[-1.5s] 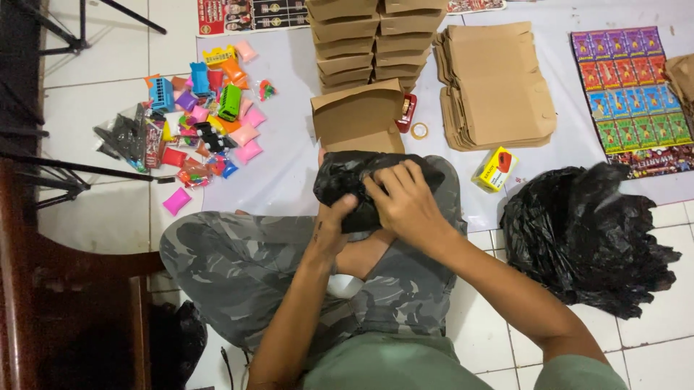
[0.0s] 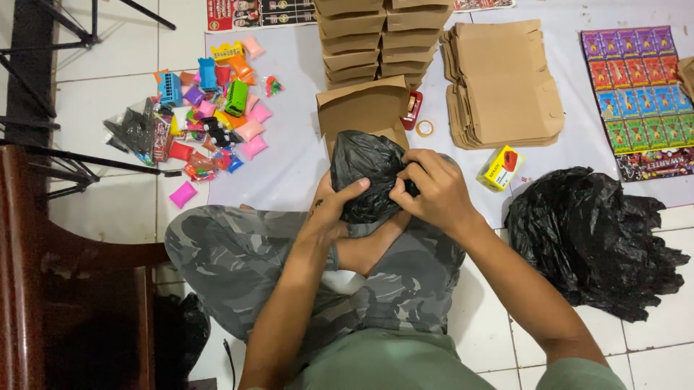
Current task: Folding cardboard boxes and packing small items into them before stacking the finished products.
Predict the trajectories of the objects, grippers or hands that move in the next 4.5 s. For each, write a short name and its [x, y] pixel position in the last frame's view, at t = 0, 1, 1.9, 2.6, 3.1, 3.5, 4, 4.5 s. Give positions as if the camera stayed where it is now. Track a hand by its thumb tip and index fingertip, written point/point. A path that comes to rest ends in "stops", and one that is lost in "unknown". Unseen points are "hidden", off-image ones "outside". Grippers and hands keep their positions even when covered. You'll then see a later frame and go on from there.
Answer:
black plastic bag bundle: [367, 175] [365, 130] [350, 127] [348, 144] [355, 153] hidden hidden hidden
brown cardboard box with lid: [363, 121] [363, 121] [363, 121] [361, 139] [361, 137] [360, 138] [371, 146] [403, 178]
left hand: [366, 182]/[361, 159] [348, 160]/[351, 115] [340, 148]/[328, 113] [308, 129]/[315, 113] [328, 152]/[320, 134] [335, 166]/[329, 133] [333, 151]/[327, 132] [366, 170]/[361, 164]
right hand: [399, 173]/[404, 177] [374, 147]/[372, 123] [365, 147]/[362, 127] [367, 146]/[370, 132] [390, 155]/[394, 139] [394, 161]/[399, 116] [411, 149]/[418, 134] [459, 142]/[458, 145]

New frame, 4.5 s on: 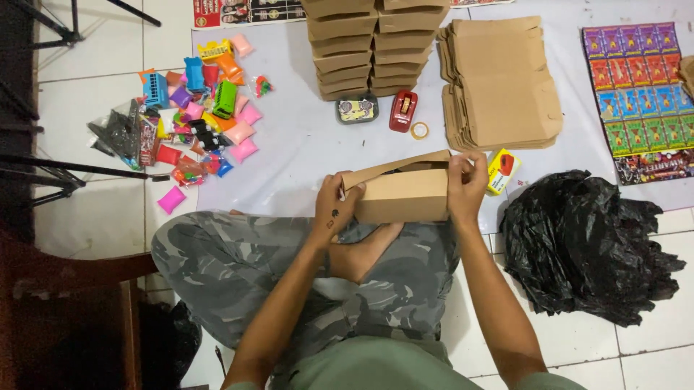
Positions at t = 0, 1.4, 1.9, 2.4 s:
brown cardboard box with lid: [399, 191] [379, 202] [375, 205] [382, 197]
left hand: [361, 184]/[356, 177] [341, 185]/[337, 193] [344, 203]/[335, 200] [348, 212]/[342, 194]
right hand: [456, 157]/[456, 159] [386, 221]/[421, 206] [391, 210]/[424, 185] [408, 197]/[429, 176]

